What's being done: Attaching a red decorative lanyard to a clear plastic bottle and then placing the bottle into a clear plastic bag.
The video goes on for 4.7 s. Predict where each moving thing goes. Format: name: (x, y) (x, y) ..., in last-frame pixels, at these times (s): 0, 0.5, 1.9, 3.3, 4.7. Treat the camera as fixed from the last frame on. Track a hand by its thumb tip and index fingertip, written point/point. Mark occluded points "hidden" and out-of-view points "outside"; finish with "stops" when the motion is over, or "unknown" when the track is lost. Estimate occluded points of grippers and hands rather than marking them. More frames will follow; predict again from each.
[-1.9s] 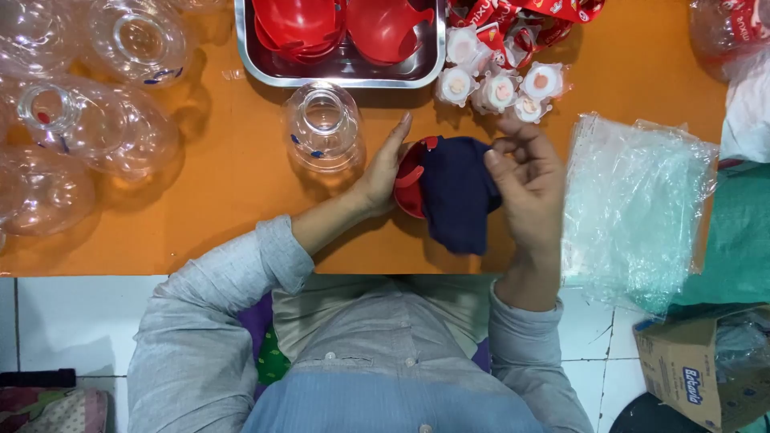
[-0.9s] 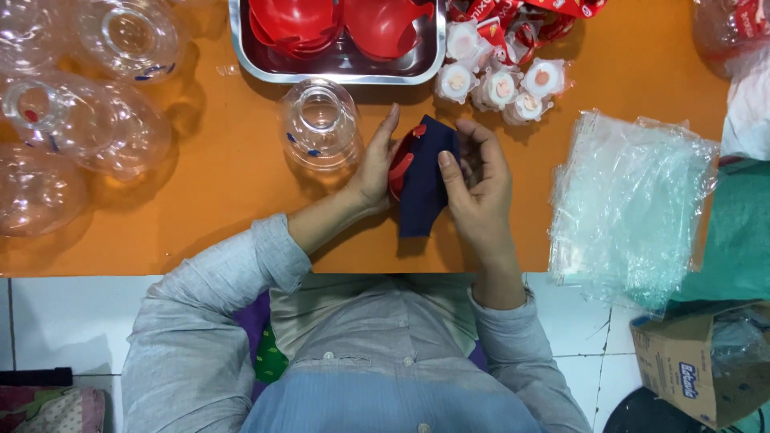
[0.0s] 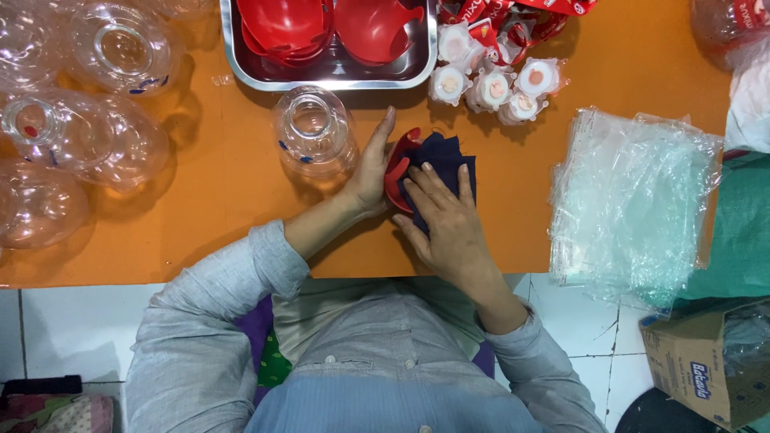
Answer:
red curved plastic cape piece: (398, 171) (411, 165) (442, 168) (426, 151) (440, 153)
navy blue cloth: (443, 171) (412, 166) (469, 214) (444, 174) (451, 164)
left hand: (392, 106)/(433, 145) (384, 111)/(446, 151) (412, 128)/(437, 148) (410, 125)/(432, 139) (434, 192)/(465, 179)
right hand: (390, 215)/(403, 182) (405, 199)/(386, 172) (466, 176)/(459, 188) (430, 179)/(445, 138) (460, 167)/(462, 122)

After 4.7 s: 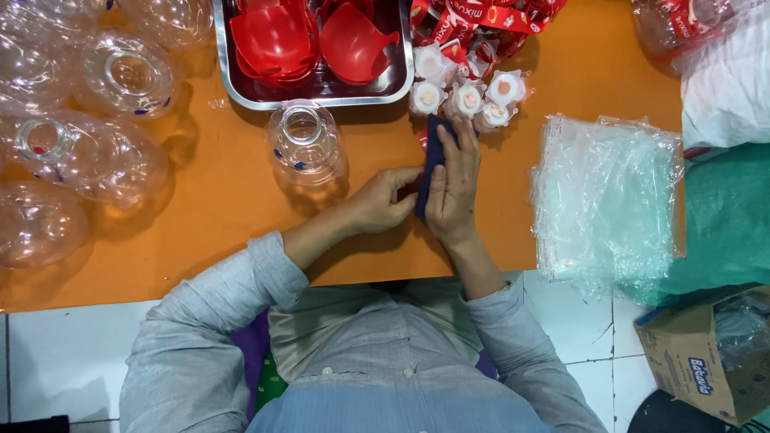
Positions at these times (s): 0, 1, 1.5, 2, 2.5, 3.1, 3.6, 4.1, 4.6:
red curved plastic cape piece: (422, 156) (428, 179) (427, 184) (435, 182) (431, 177) (434, 175) (438, 191) (441, 221) (407, 232)
navy blue cloth: (432, 162) (464, 163) (434, 147) (486, 158) (478, 167) (477, 171) (488, 172) (485, 192) (485, 192)
clear plastic bottle: (307, 146) (307, 146) (307, 146) (307, 146) (307, 146) (307, 146) (307, 146) (307, 146) (325, 154)
left hand: (419, 194)/(447, 179) (396, 187)/(418, 191) (401, 190)/(426, 191) (402, 191)/(423, 196) (401, 188)/(420, 192) (411, 198)/(430, 191) (417, 206)/(431, 203) (354, 174)/(281, 155) (345, 189)/(309, 123)
right hand: (441, 164)/(439, 125) (491, 165)/(479, 143) (445, 150)/(432, 135) (501, 155)/(498, 150) (477, 161)/(479, 154) (480, 165)/(477, 156) (489, 191)/(476, 165) (474, 199)/(462, 195) (428, 207)/(419, 205)

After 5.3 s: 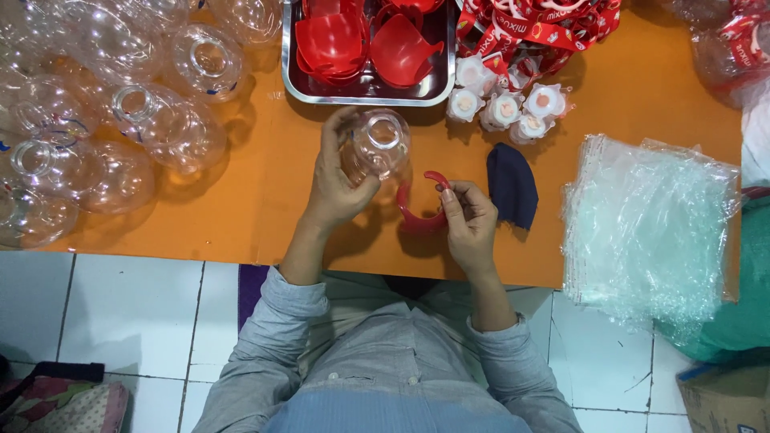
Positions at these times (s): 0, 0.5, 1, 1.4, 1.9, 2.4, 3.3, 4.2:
red curved plastic cape piece: (421, 219) (416, 212) (411, 211) (409, 207) (409, 201) (413, 186) (414, 168) (422, 161)
clear plastic bottle: (377, 146) (394, 162) (393, 164) (394, 164) (399, 164) (410, 168) (413, 165) (424, 168)
left hand: (374, 177)/(352, 108) (400, 201)/(386, 135) (392, 193)/(387, 132) (394, 185)/(387, 134) (418, 220)/(384, 137) (426, 202)/(395, 140) (435, 215)/(389, 135) (431, 198)/(406, 148)
right hand: (446, 190)/(437, 190) (438, 180)/(428, 182) (433, 170)/(425, 177) (434, 158)/(432, 151) (446, 155)/(435, 140) (459, 156)/(445, 135) (446, 161)/(445, 147) (401, 202)/(439, 145)

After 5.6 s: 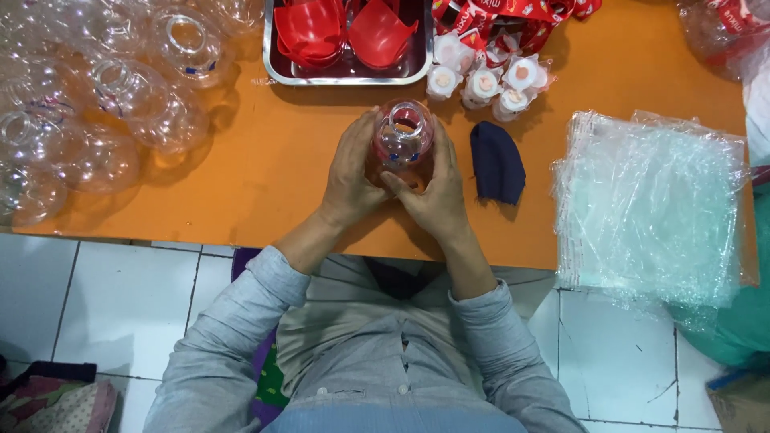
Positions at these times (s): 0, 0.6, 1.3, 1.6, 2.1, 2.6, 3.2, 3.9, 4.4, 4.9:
red curved plastic cape piece: (402, 135) (400, 132) (390, 126) (374, 120) (377, 110) stops
clear plastic bottle: (403, 142) (400, 137) (392, 131) (376, 122) stops
red printed lanyard with pink ring: hidden hidden hidden hidden hidden hidden outside outside (604, 80) (476, 149)
left hand: (409, 172)/(381, 114) (400, 171)/(378, 111) (393, 167)/(360, 105) (395, 168)/(336, 95) (409, 182)/(387, 128) (534, 57)/(526, 18) (539, 14)/outside (545, 3)/outside (574, 45)/outside (453, 131)/(468, 145)
right hand: (376, 176)/(430, 113) (376, 175)/(428, 116) (368, 180)/(423, 114) (380, 175)/(417, 125) (426, 147)/(425, 126) (516, 38)/(520, 22) outside outside outside (519, 143)/(518, 111)

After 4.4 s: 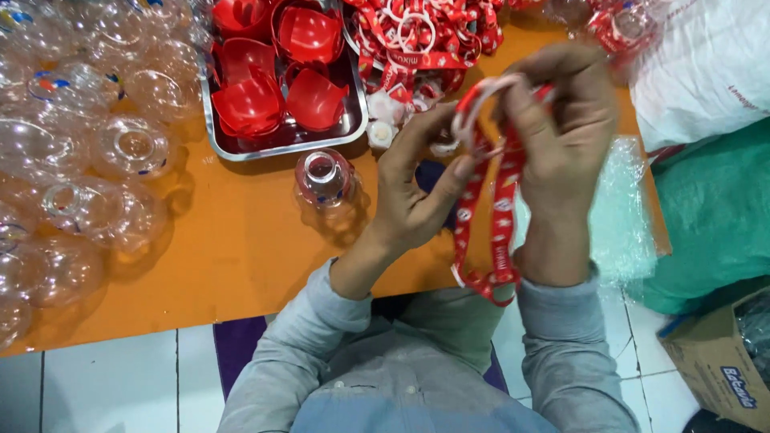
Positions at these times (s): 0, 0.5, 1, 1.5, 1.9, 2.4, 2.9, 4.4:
red printed lanyard with pink ring: (491, 180) (413, 215) (414, 237) (410, 251) (406, 248) (386, 231) (360, 227) (365, 220)
left hand: (464, 158)/(460, 109) (391, 210)/(406, 217) (397, 247)/(393, 234) (382, 244)/(388, 251) (356, 237)/(371, 241) (285, 224)/(302, 231) (211, 222)/(235, 215) (320, 267)/(319, 253)
right hand: (512, 82)/(530, 70) (449, 200)/(442, 177) (428, 238)/(425, 242) (442, 231)/(433, 237) (462, 238)/(452, 243) (474, 223)/(468, 225) (495, 210)/(486, 206) (435, 197)/(443, 160)

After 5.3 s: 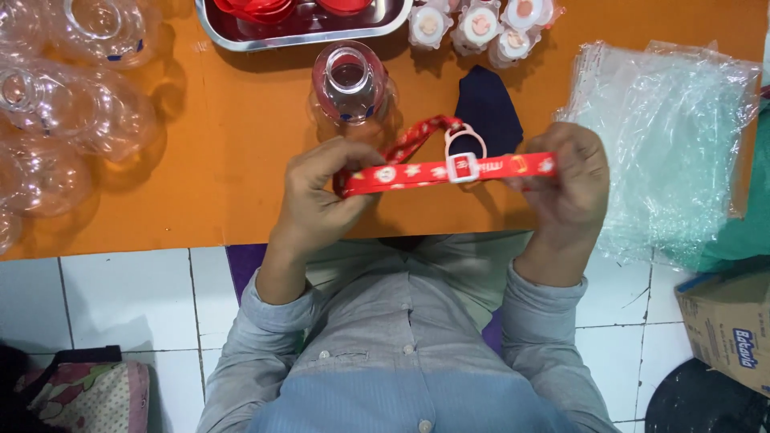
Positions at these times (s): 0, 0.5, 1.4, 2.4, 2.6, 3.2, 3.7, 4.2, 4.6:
red printed lanyard with pink ring: (433, 166) (435, 143) (405, 169) (399, 165) (402, 169) (371, 171) (335, 166) (339, 167) (329, 178)
left hand: (382, 181)/(383, 165) (269, 125)/(264, 125) (441, 208)/(431, 142) (407, 151)/(410, 156) (408, 156)/(387, 174) (301, 151)/(298, 183) (198, 122)/(217, 157) (309, 174)/(286, 149) (397, 191)/(407, 175)
right hand: (564, 141)/(553, 171) (653, 111)/(624, 147) (492, 146)/(486, 173) (416, 178)/(420, 148) (419, 182)/(426, 151) (420, 186)/(432, 160) (428, 181)/(439, 155) (421, 186)/(431, 156) (417, 206)/(422, 181)

